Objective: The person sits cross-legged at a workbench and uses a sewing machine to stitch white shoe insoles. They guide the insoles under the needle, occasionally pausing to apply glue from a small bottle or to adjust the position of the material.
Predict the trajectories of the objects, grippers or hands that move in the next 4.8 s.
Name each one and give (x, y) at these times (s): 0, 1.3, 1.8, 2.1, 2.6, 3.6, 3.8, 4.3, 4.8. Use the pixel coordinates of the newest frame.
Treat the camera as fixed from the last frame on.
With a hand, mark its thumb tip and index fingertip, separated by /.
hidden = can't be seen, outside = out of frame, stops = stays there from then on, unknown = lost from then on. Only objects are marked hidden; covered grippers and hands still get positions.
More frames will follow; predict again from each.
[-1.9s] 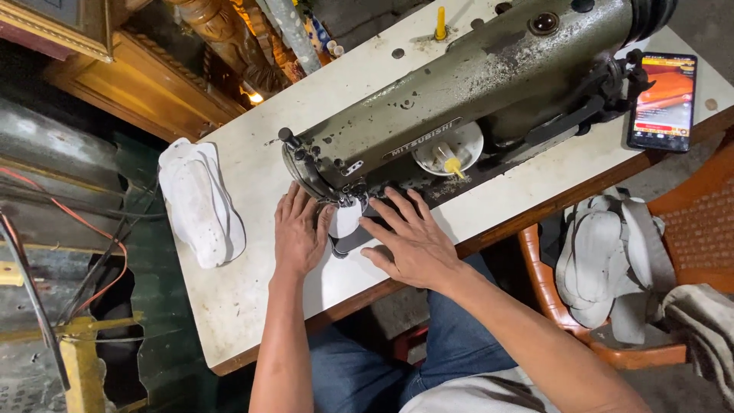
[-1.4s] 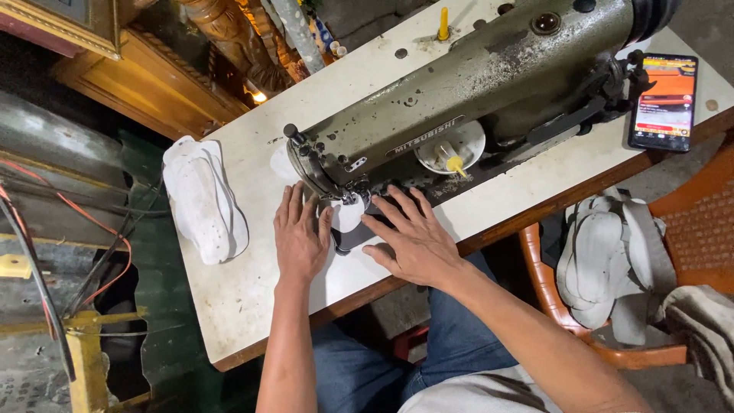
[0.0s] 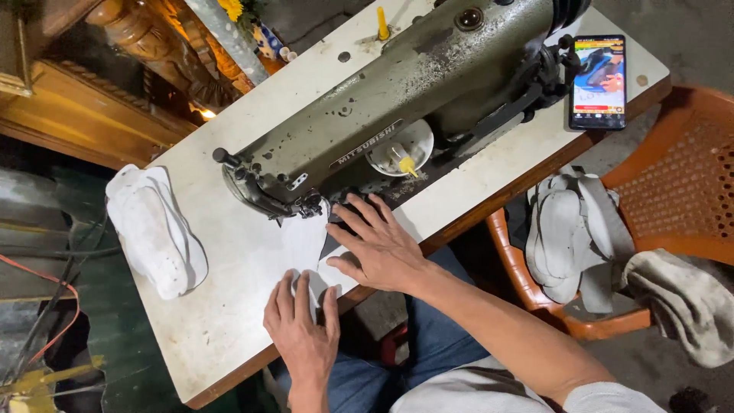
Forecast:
white shoe insole: (303, 244) (318, 244) (317, 242) (314, 239) (313, 237) (315, 234) (315, 233) (308, 234) (308, 235)
left hand: (333, 290)/(306, 275) (363, 297)/(346, 273) (358, 291)/(341, 267) (350, 286)/(336, 264) (344, 282)/(330, 260) (329, 270)/(318, 245) (328, 269)/(315, 242) (277, 237)/(278, 221) (283, 243)/(282, 215)
right hand: (330, 264)/(329, 227) (337, 249)/(339, 236) (337, 250)/(340, 236) (338, 251)/(341, 237) (339, 251)/(342, 238) (340, 256)/(336, 237) (341, 257)/(336, 238) (336, 262)/(330, 239) (331, 262)/(327, 239)

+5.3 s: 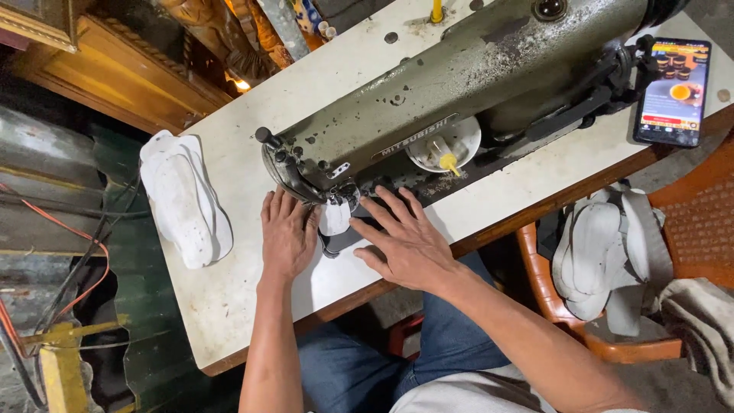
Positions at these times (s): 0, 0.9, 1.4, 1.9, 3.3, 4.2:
white shoe insole: (334, 217) (335, 211) (333, 205) (284, 203) (332, 245) (332, 241)
white shoe insole: (594, 247) (594, 247) (594, 247) (598, 240) (511, 264) (399, 322)
left hand: (317, 212)/(314, 190) (322, 206)/(309, 191) (320, 211)/(302, 193) (319, 226)/(304, 209) (370, 301)/(347, 273) (354, 309)/(338, 276)
right hand: (356, 252)/(353, 224) (370, 258)/(367, 232) (523, 275)/(533, 252) (579, 269)/(605, 261) (508, 304)/(512, 305) (427, 345)/(436, 355)

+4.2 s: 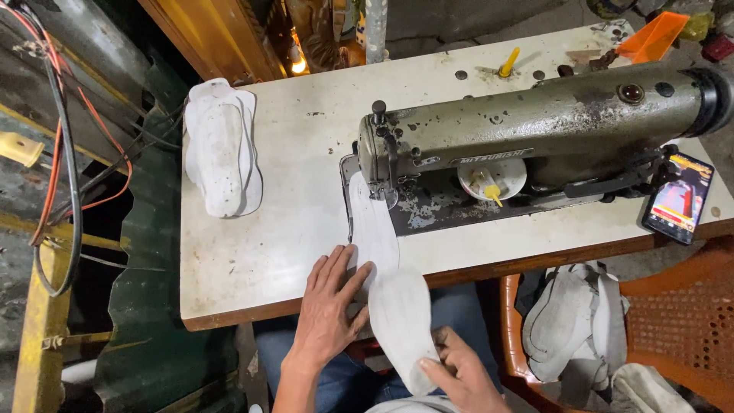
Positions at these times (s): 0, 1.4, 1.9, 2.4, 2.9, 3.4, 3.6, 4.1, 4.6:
white shoe insole: (373, 229) (375, 218) (376, 219) (377, 225) (374, 221) stops
white shoe insole: (403, 327) (388, 324) (395, 327) (432, 350) (418, 340) (413, 336) (411, 330) (409, 321) (414, 323)
left hand: (373, 300)/(370, 263) (341, 305)/(367, 260) (347, 295)/(365, 253) (373, 282)/(368, 253) (367, 265)/(364, 247) (376, 270)/(368, 245) (375, 273)/(374, 251) (365, 266)/(378, 252) (367, 264)/(375, 250)
right hand: (422, 356)/(427, 369) (428, 332)/(422, 306) (404, 293)/(375, 277) (426, 321)/(414, 301) (423, 313)/(399, 300) (414, 306)/(390, 298) (414, 301)/(390, 291) stops

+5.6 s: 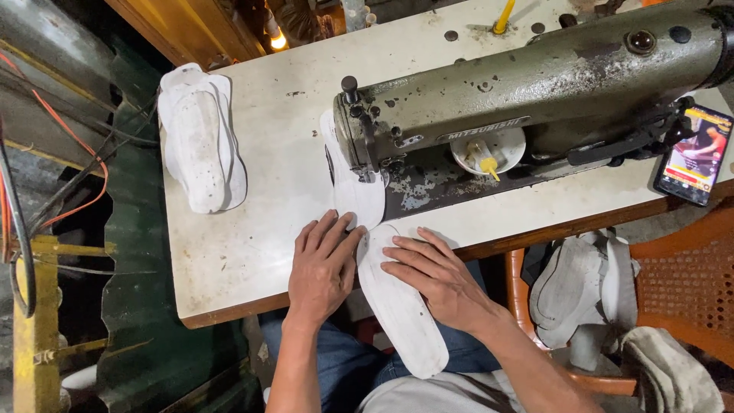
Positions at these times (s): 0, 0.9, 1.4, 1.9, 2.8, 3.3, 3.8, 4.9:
white shoe insole: (358, 193) (374, 187) (366, 189) (359, 183) (354, 183) (350, 178) (324, 95) (318, 98)
white shoe insole: (400, 303) (411, 285) (408, 278) (403, 271) (404, 262) (400, 256) (384, 247) (380, 251)
left hand: (350, 249)/(366, 230) (351, 245)/(366, 219) (349, 243)/(365, 219) (345, 238)/(365, 210) (342, 228)/(361, 203) (341, 228)/(361, 202) (337, 221)/(357, 200) (356, 209)/(352, 188)
right hand: (397, 278)/(383, 269) (409, 252)/(385, 249) (395, 251)/(377, 233) (394, 241)/(378, 232) (392, 229)/(375, 224) (393, 224)/(373, 217) (395, 227)/(380, 226) (400, 228)/(380, 223)

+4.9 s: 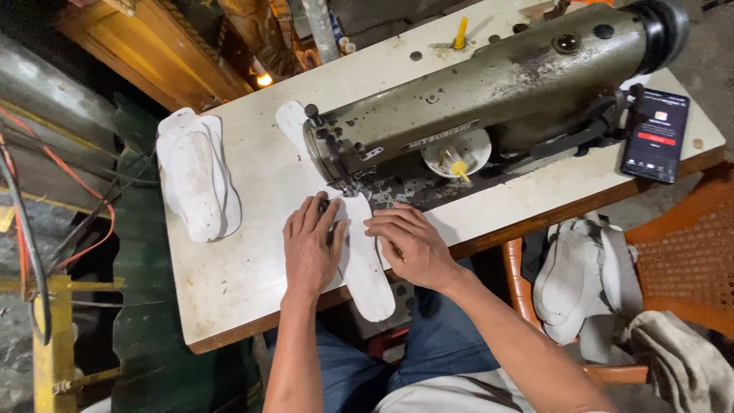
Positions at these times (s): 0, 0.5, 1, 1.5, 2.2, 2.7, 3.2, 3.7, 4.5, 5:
white shoe insole: (295, 126) (288, 116) (288, 121) (290, 117) (289, 157) (288, 185) (197, 157) (198, 177) stops
white shoe insole: (362, 257) (372, 249) (384, 228) (384, 228) (384, 228) (384, 228) (384, 228) (385, 209) (361, 215) (355, 215)
left hand: (344, 224)/(339, 204) (340, 216)/(333, 197) (330, 214)/(316, 210) (329, 214)/(324, 197) (309, 215)/(300, 207) (307, 228)/(273, 204) (227, 210)/(188, 197) (411, 266)/(401, 242) (366, 264)/(355, 248) (364, 258)/(348, 239)
right hand: (384, 235)/(365, 233) (605, 180)/(602, 167) (677, 141)/(717, 89) outside/(731, 79) (727, 78)/(717, 87) unknown

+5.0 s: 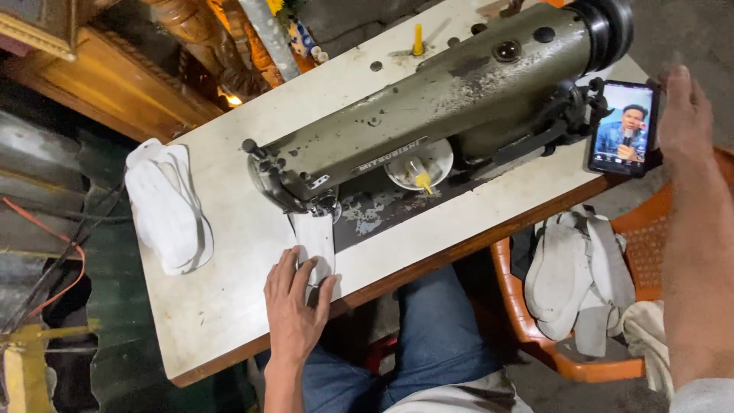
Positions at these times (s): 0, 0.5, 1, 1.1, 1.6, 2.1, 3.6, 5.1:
white shoe insole: (314, 242) (312, 238) (315, 243) (320, 242) (322, 235) (321, 232) (312, 229) (318, 222)
left hand: (333, 281)/(316, 263) (336, 276)/(313, 257) (294, 237)/(284, 221) (293, 226)/(282, 209) (296, 224)/(293, 203) (295, 223)/(293, 208) (296, 225)/(294, 206) (297, 225)/(288, 211)
right hand: (680, 70)/(664, 81) (593, 162)/(604, 138) (334, 283)/(336, 245) (333, 281)/(337, 246) (338, 270)/(341, 245) (335, 262)/(340, 240) (331, 257)/(333, 235) (331, 263)/(331, 229)

